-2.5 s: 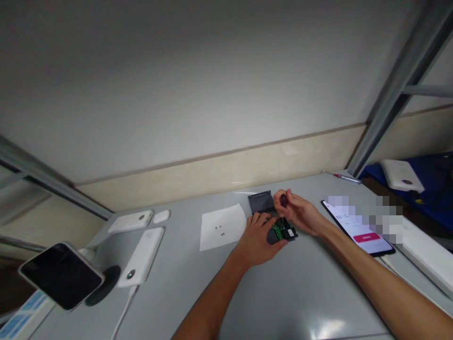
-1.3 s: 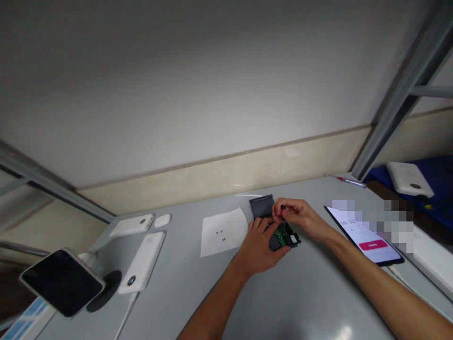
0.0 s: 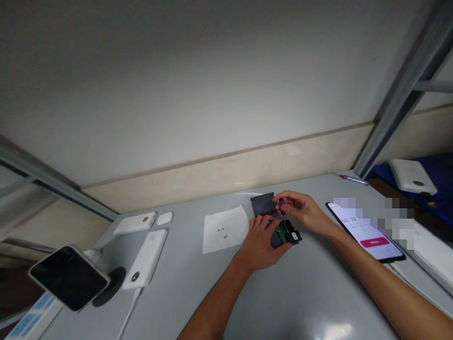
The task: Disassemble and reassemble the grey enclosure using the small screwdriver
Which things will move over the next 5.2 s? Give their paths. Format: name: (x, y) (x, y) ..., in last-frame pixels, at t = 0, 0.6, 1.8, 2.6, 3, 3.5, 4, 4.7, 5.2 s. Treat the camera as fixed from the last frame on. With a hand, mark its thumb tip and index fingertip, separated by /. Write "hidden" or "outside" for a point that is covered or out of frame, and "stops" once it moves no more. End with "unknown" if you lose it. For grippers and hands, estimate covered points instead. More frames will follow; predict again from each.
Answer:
small red-handled screwdriver: (282, 205) (286, 206) (286, 207) (308, 203) (303, 208) (298, 209) (290, 206) (243, 229) (245, 230)
grey enclosure base with circuit board: (285, 234) (287, 236) (282, 240) (278, 235) (276, 234) (277, 232) (276, 231) (283, 227) (288, 224)
grey enclosure cover with red label: (263, 205) (264, 205) (275, 204) (283, 228) (279, 229) (277, 228) (276, 227) (283, 224) (287, 221)
left hand: (292, 247)/(285, 223) (292, 246)/(286, 221) (271, 220)/(275, 227) (280, 261)/(271, 214) (283, 254)/(272, 212) (283, 255)/(273, 208) (284, 250)/(272, 204) unknown
right hand: (279, 206)/(273, 203) (282, 212)/(273, 202) (269, 220)/(270, 187) (289, 242)/(278, 224) (289, 242)/(271, 221) (285, 242)/(266, 218) (277, 213)/(267, 211) (247, 236)/(239, 229) (249, 234)/(243, 231)

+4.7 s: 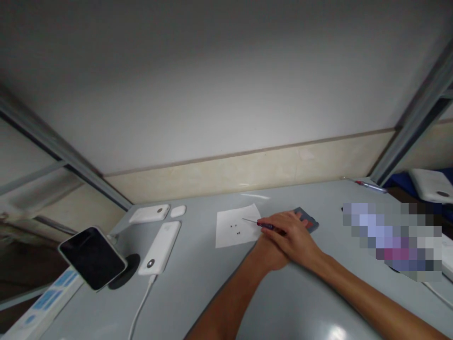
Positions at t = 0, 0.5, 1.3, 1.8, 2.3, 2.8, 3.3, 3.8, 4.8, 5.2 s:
small red-handled screwdriver: (260, 224) (261, 226) (305, 197) (305, 198) (305, 198) (301, 200) (322, 187) (327, 186) (337, 181) (332, 189)
grey enclosure base with circuit board: (300, 225) (305, 222) (293, 240) (293, 240) (293, 240) (293, 240) (293, 239) (298, 240) (297, 232) (299, 234)
grey enclosure cover with red label: (300, 222) (305, 220) (294, 237) (294, 237) (294, 237) (294, 237) (293, 237) (297, 237) stops
tiny black screw: hidden hidden hidden (282, 212) (280, 211) (278, 209) (292, 195) (296, 193) (306, 196) (311, 210)
right hand: (264, 230)/(255, 224) (266, 230)/(259, 226) (313, 186)/(306, 194) (310, 187)/(304, 195) (314, 188)/(307, 195) (309, 190)/(302, 195) (333, 179)/(326, 184) (338, 176)/(332, 183) (355, 169)/(340, 174) (344, 175)/(329, 182)

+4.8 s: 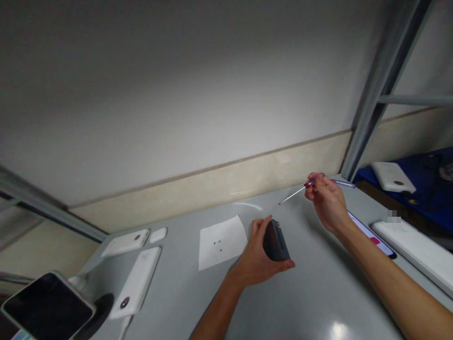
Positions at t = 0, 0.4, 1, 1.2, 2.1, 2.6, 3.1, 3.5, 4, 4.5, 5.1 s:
small red-handled screwdriver: (305, 186) (302, 195) (291, 202) (290, 203) (278, 209) (282, 211) (284, 210) (286, 208) (290, 204) (287, 205) (285, 208)
grey enclosure base with circuit board: (277, 242) (278, 244) (282, 249) (282, 249) (286, 252) stops
grey enclosure cover with red label: (274, 242) (276, 244) (280, 249) (280, 249) (284, 252) stops
tiny black screw: (280, 204) (286, 218) (278, 228) (278, 228) (279, 229) hidden hidden hidden hidden hidden hidden
left hand: (296, 269)/(274, 218) (296, 270)/(272, 221) (299, 273)/(280, 224) (300, 274)/(281, 225) (306, 280)/(287, 225) stops
right hand: (316, 174)/(308, 179) (308, 180)/(299, 187) (294, 191)/(288, 199) (292, 191)/(287, 200) (274, 210)/(274, 204) (284, 201)/(273, 205) (288, 201)/(273, 206) (294, 197)/(281, 207) (289, 195)/(281, 202) (289, 196)/(282, 200) (282, 201)/(277, 205)

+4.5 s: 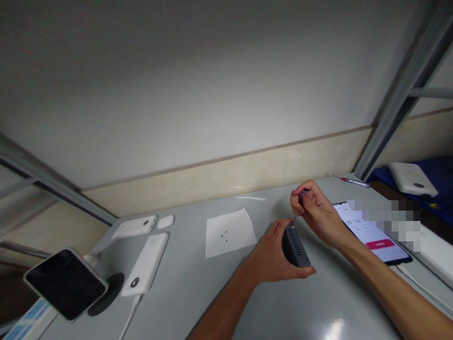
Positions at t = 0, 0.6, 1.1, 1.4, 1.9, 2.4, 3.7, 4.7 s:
small red-handled screwdriver: (302, 199) (299, 202) (280, 202) (241, 248) (244, 248) (255, 231) (292, 204) (293, 202)
grey enclosure base with circuit board: (297, 247) (297, 248) (289, 231) (286, 223) (287, 223) (278, 212) (282, 225) (282, 225)
grey enclosure cover with red label: (295, 247) (295, 248) (289, 231) (286, 223) (286, 223) (277, 212) (281, 224) (281, 224)
tiny black screw: hidden hidden hidden (223, 243) (223, 243) (229, 227) (265, 210) (268, 214)
right hand: (305, 190)/(295, 194) (297, 194)/(289, 198) (283, 210)/(283, 207) (244, 255)/(246, 255) (247, 252)/(250, 252) (261, 235)/(261, 233) (298, 198)/(300, 202) (297, 196)/(299, 197)

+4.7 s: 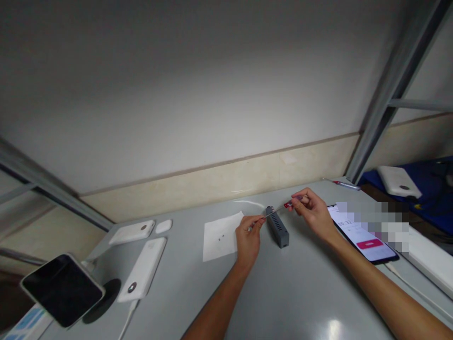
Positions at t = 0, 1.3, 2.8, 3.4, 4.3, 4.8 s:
small red-handled screwdriver: (287, 205) (286, 204) (287, 209) (307, 200) (295, 206) (296, 206)
tiny black screw: (264, 217) (261, 213) (269, 221) (286, 221) hidden hidden
left hand: (263, 218)/(265, 218) (256, 212)/(263, 217) (260, 223)/(269, 226) (285, 238)/(279, 215) (288, 241)/(289, 222) (288, 240)/(291, 224)
right hand: (291, 199)/(293, 200) (291, 200)/(293, 200) (286, 210)/(282, 202) (305, 197)/(310, 184) (293, 206)/(288, 196) (301, 199)/(286, 197)

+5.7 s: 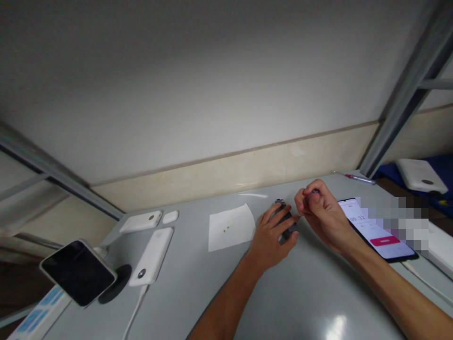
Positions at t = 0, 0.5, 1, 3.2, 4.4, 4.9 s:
small red-handled screwdriver: (309, 199) (310, 198) (307, 189) (249, 218) (332, 188) (329, 192)
grey enclosure base with circuit board: (287, 222) (286, 220) (283, 215) hidden (288, 231) (289, 232)
grey enclosure cover with red label: (286, 221) (286, 219) (283, 218) hidden (289, 229) (291, 231)
tiny black screw: hidden hidden hidden (227, 227) (320, 218) (320, 218)
left hand: (296, 233)/(300, 218) (294, 234)/(298, 218) (282, 222)/(279, 220) unknown
right hand: (313, 192)/(307, 194) (306, 195)/(300, 195) (317, 179)/(309, 185) (255, 216)/(251, 214) (337, 172)/(333, 182) (326, 181)/(324, 190)

